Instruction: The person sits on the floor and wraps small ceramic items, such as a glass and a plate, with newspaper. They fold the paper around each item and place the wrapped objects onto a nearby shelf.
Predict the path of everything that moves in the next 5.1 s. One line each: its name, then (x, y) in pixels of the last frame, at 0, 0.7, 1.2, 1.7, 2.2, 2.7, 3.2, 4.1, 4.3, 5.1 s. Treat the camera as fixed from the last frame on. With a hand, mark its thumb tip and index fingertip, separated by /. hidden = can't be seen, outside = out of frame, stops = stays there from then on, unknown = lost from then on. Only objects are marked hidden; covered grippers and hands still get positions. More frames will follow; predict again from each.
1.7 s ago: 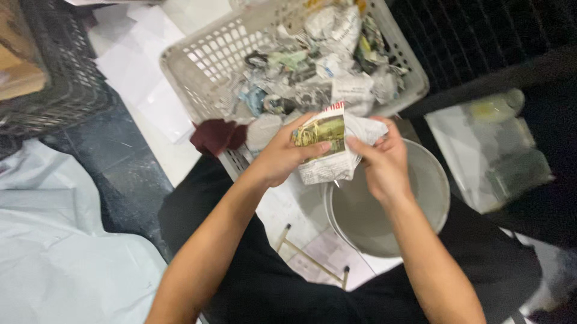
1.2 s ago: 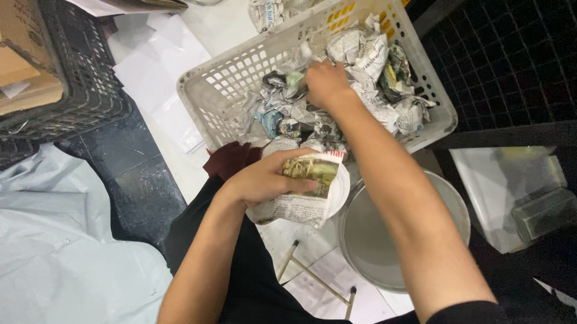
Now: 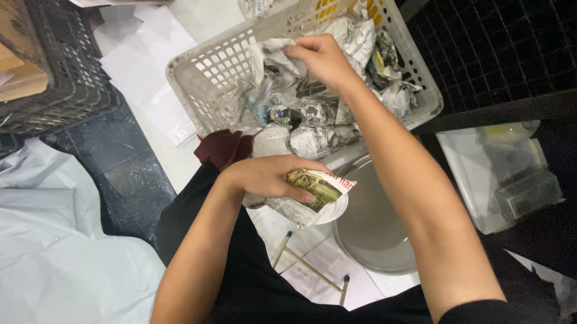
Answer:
white ceramic bowl in printed newspaper: (314, 195) (335, 162) (356, 237) (357, 240) (376, 207) (370, 199) (361, 196) (372, 200) (377, 182) (373, 177)
newspaper strip with blue logo: (275, 59) (376, 126) (475, 175) (461, 190) (419, 164) (423, 158) (413, 164) (446, 139) (489, 143) (449, 149)
left hand: (312, 204)/(334, 181) (337, 174)/(353, 146) (345, 232)/(374, 215) (351, 234)/(381, 219) (369, 205)/(384, 179) (367, 198)/(382, 169) (355, 198)/(378, 167) (370, 204)/(385, 180) (370, 183)/(379, 152) (369, 177)/(373, 161)
right hand: (290, 53)/(289, 59) (358, 121)/(361, 94) (467, 151)/(491, 107) (462, 180)/(445, 171) (411, 174)/(422, 176) (411, 179)/(427, 149) (400, 190)/(389, 173) (422, 160)/(416, 142) (453, 156)/(446, 139) (417, 181)/(437, 158)

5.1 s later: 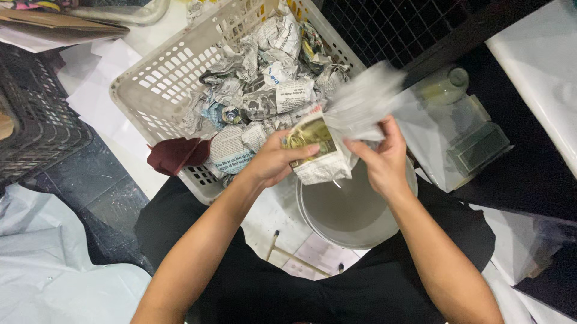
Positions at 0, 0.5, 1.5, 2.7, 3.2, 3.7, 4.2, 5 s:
white ceramic bowl in printed newspaper: (319, 149) (312, 143) (311, 145) (316, 142) (280, 150) (208, 99) (192, 108) (196, 117)
newspaper strip with blue logo: (362, 103) (314, 157) (320, 152) (321, 148) (284, 158) (215, 105) (204, 111) (193, 117)
left hand: (313, 150)/(317, 135) (314, 143)/(320, 125) (299, 162)/(313, 120) (313, 143)/(324, 110) (283, 139)/(293, 109) (200, 85)/(198, 66) (192, 102)/(188, 87) (239, 126)/(234, 109)
right hand: (350, 141)/(363, 116) (344, 161)/(319, 136) (343, 164)/(307, 148) (329, 137)/(354, 103) (309, 136)/(304, 107) (247, 106)/(240, 85) (243, 120)/(238, 115) (242, 128)/(238, 122)

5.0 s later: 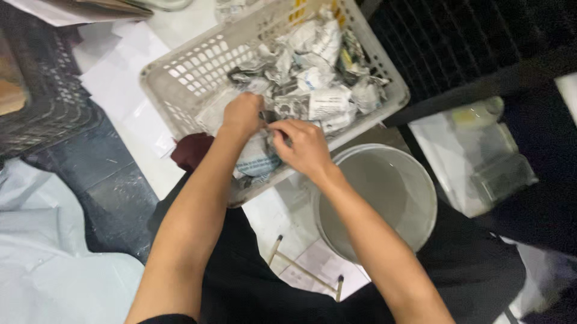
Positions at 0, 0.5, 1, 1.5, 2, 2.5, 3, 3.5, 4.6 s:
white ceramic bowl in printed newspaper: (223, 112) (212, 106) (221, 117) stops
newspaper strip with blue logo: (219, 112) (208, 106) (216, 113) stops
left hand: (264, 126)/(261, 108) (267, 103)/(250, 102) (289, 154)/(292, 149) (357, 162)/(353, 165) (334, 136)/(338, 131) (328, 140)/(331, 134) (296, 131)/(296, 94) (307, 145)/(287, 121) (310, 123)/(313, 84)
right hand: (276, 132)/(272, 125) (372, 194)/(367, 216) (388, 215)/(378, 215) (351, 177)/(346, 173) (316, 24)/(319, 10) (298, 65)/(308, 26) (316, 75)/(322, 59) (308, 107)/(313, 75) (310, 53)/(352, 25)

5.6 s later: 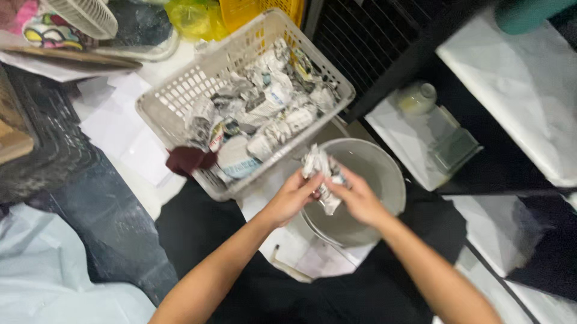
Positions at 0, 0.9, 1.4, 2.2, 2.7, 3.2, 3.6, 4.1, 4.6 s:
crumpled newspaper sheet: (322, 176) (327, 227) (329, 196) (324, 182) (329, 181) (335, 174) (334, 171) (345, 160) (347, 155)
left hand: (320, 174)/(327, 169) (323, 222)/(329, 211) (324, 191)/(331, 183) (332, 181)/(333, 173) (333, 181)/(335, 173) (324, 176)/(322, 161) (326, 169)/(317, 157) (320, 161)/(320, 154) (317, 159)/(323, 152)
right hand: (331, 182)/(327, 162) (338, 234)/(334, 225) (342, 196)/(341, 193) (342, 179)/(338, 175) (351, 179)/(344, 172) (362, 172)/(356, 164) (366, 169)/(358, 163) (392, 156)/(383, 150) (391, 162)/(414, 146)

